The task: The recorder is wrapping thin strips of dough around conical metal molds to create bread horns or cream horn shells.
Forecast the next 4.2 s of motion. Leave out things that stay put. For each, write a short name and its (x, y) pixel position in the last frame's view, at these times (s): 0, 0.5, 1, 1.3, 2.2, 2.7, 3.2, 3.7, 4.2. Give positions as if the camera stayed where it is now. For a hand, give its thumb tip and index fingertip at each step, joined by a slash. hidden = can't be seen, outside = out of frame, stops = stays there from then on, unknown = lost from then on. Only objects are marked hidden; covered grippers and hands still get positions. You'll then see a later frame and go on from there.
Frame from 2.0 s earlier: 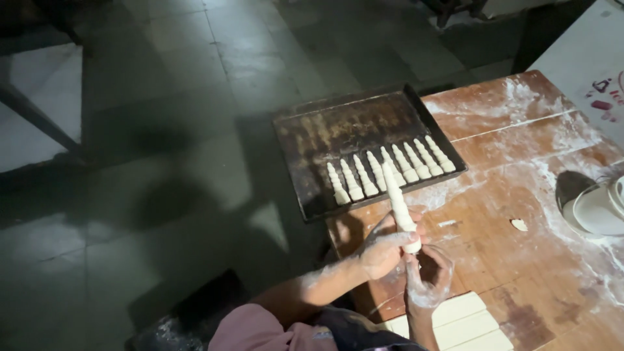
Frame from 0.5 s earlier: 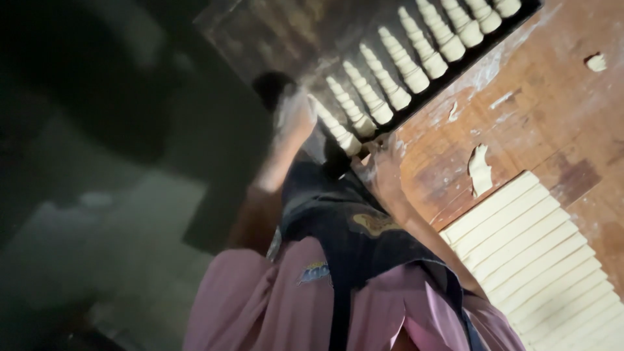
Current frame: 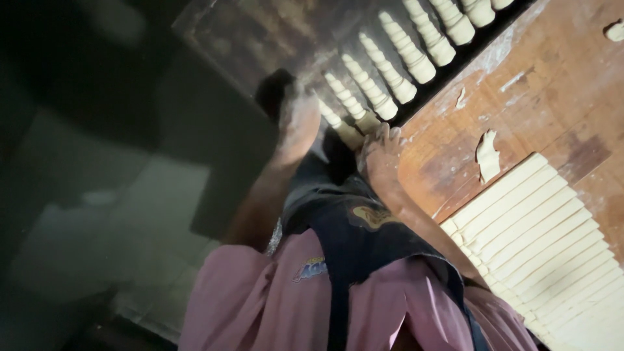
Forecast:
dough-wrapped cone: (339, 125) (321, 88) stops
conical metal mold: hidden hidden hidden outside (395, 160) (390, 151) (401, 158) (402, 161) (403, 166)
long dough strip: (493, 192) (493, 192) (493, 192) (493, 192) (493, 192) (493, 192) (466, 168) (507, 183) (476, 180)
short dough strip: (487, 156) (487, 156) (487, 156) (487, 156) (481, 141) (500, 114) (530, 121) stops
left hand: (308, 97)/(306, 96) (317, 110)/(315, 104) (451, 145)/(448, 134) (462, 162)/(458, 150) (385, 170)/(390, 154) (391, 163)/(386, 153) (408, 170)/(412, 167) (431, 199)/(438, 192) (423, 182)/(415, 173)
right hand: (363, 145)/(370, 140) (385, 174)/(394, 165) (592, 213)/(602, 217) outside (462, 143)/(462, 139) (497, 91)/(500, 93) (506, 138)/(512, 131) (549, 183)/(558, 180) (524, 160)/(527, 161)

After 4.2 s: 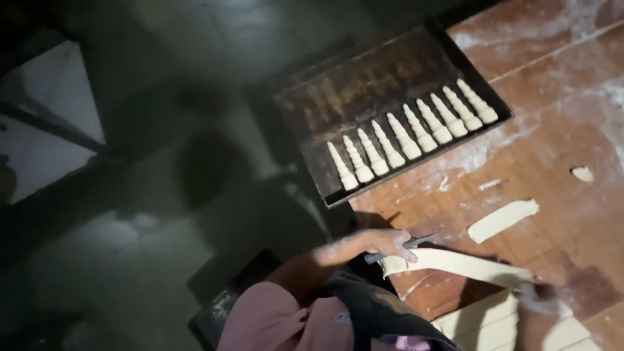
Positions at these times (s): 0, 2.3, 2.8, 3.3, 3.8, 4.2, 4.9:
conical metal mold: (402, 248) (448, 267) (439, 245) (441, 248) (430, 226) (443, 235) (445, 246)
long dough strip: (458, 264) (448, 306) (442, 280) (445, 287) (444, 303) (464, 286) (468, 293)
left hand: (416, 265)/(413, 260) (442, 273)/(442, 261) (437, 259)/(433, 246) (439, 264)/(432, 248) (437, 241)/(435, 218) (436, 238)/(439, 229) (451, 239)/(443, 255)

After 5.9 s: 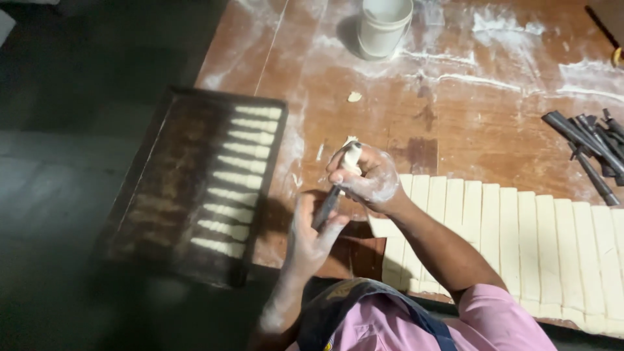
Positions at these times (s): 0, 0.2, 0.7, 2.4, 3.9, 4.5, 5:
conical metal mold: (334, 190) (340, 209) (355, 198) (375, 200) (389, 190) (379, 191) (387, 200)
long dough strip: (351, 161) (356, 179) (366, 175) (387, 188) (390, 189) (381, 190) (389, 199)
left hand: (333, 213)/(340, 216) (329, 221)/(339, 228) (340, 232)/(347, 239) (331, 222)/(349, 247) (338, 217)/(351, 237) (340, 218)/(345, 230) (341, 229)/(342, 223)
right hand: (332, 184)/(332, 177) (341, 198)/(337, 185) (347, 200)/(348, 188) (362, 216)/(360, 196) (357, 216)/(354, 201) (358, 208)/(351, 202) (357, 226)/(351, 204)

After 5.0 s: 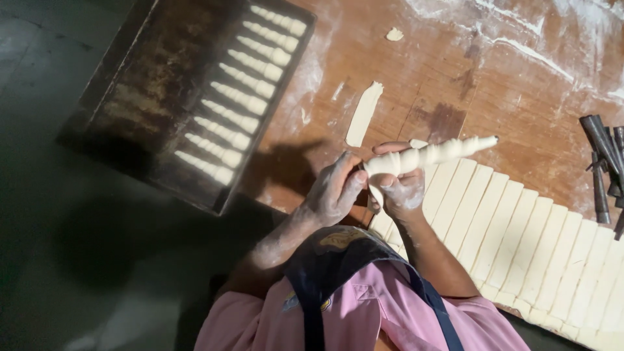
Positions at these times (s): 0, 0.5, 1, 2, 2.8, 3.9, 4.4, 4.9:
dark metal baking tray: (190, 96) (190, 96) (190, 96) (190, 96) (190, 96) (211, 140) (214, 134) (209, 126)
conical metal mold: (424, 156) (408, 171) (365, 158) (310, 119) (319, 142) (227, 195) stops
long dough strip: (426, 155) (409, 171) (367, 157) (310, 119) (319, 142) (227, 195) stops
left hand: (365, 177)/(364, 169) (345, 151)/(357, 171) (352, 188)/(350, 168) (328, 153)/(327, 136) (341, 173)/(345, 146) (202, 160)/(186, 165) (196, 178)/(196, 179) (196, 180)/(190, 173)
right hand: (388, 179)/(379, 150) (361, 184)/(366, 153) (349, 192)/(355, 184) (355, 158)/(351, 156) (368, 158)/(348, 146) (248, 207)/(253, 197) (253, 206)/(255, 198) (253, 204)/(258, 196)

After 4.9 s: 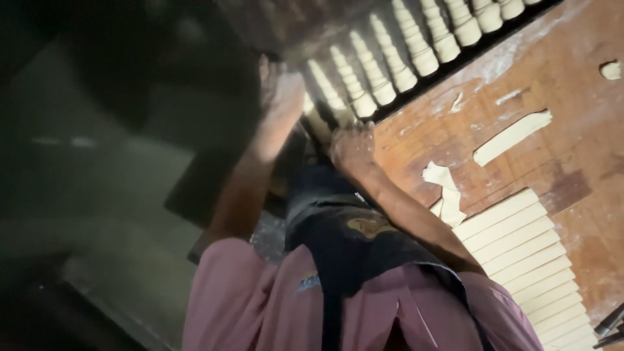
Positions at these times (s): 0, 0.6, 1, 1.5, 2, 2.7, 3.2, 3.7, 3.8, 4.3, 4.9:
dark metal baking tray: (375, 44) (370, 13) (372, 19) (338, 7) (385, 18) (402, 4) outside (394, 6) stops
dough-wrapped cone: (331, 96) (366, 87) (410, 90) (411, 102) (504, 41) outside outside outside stops
conical metal mold: (316, 119) (338, 107) (392, 118) (402, 129) (514, 60) outside outside outside stops
long dough strip: (316, 119) (338, 107) (392, 118) (402, 129) (514, 60) outside outside outside stops
conical metal mold: hidden hidden hidden hidden hidden hidden hidden hidden (622, 310) (473, 204) (429, 138)
conical metal mold: hidden hidden hidden hidden hidden hidden hidden hidden outside (525, 248) (604, 148)
left hand: (297, 81)/(295, 68) (295, 86)/(303, 73) (289, 83)/(291, 68) (292, 139)/(290, 140) (436, 176)/(418, 163) (311, 114)/(306, 104) (396, 154)/(394, 135) (401, 166)/(413, 126) (417, 169)/(432, 131) (485, 189)/(491, 190) (439, 123)/(446, 124)
right hand: (335, 140)/(343, 133) (404, 106)/(417, 100) (461, 89)/(463, 86) (565, 136)/(566, 133) (511, 170)/(516, 165) (530, 116)/(544, 111) (583, 230)/(584, 233) (603, 315)/(616, 319) (601, 314)/(610, 318) (475, 233)/(471, 210) (559, 158)/(576, 154)

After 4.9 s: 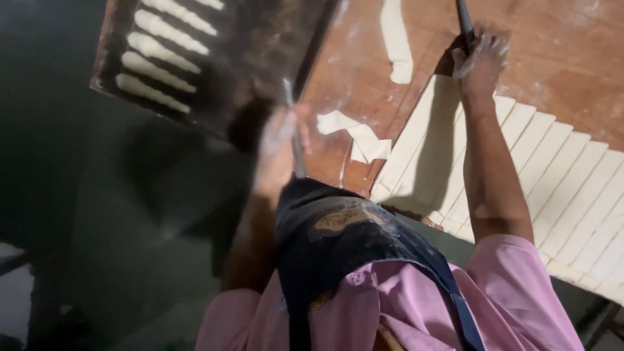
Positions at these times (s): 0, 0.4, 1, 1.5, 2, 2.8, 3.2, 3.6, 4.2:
torn dough strip: (355, 136) (337, 136) (338, 151) (349, 159) (385, 159) (452, 141) (468, 147) (489, 135) (489, 122)
conical metal mold: (294, 132) (297, 129) (335, 129) (341, 142) (356, 144) (373, 140) (380, 142) (392, 120) (399, 104)
left hand: (288, 116)/(301, 110) (299, 134)/(302, 127) (323, 142)/(323, 127) (343, 141)/(343, 146) (357, 161)/(342, 148) (357, 156)/(358, 159) (366, 160)/(374, 167) (365, 142)/(372, 156) (360, 150)/(367, 148)
right hand: (461, 50)/(472, 36) (348, 126)/(341, 108) (346, 138)/(347, 132) (347, 147)/(349, 129) (377, 135)/(383, 124) (373, 126)/(376, 107) (376, 130)/(379, 110) (377, 121)/(378, 103) (376, 109)/(378, 91)

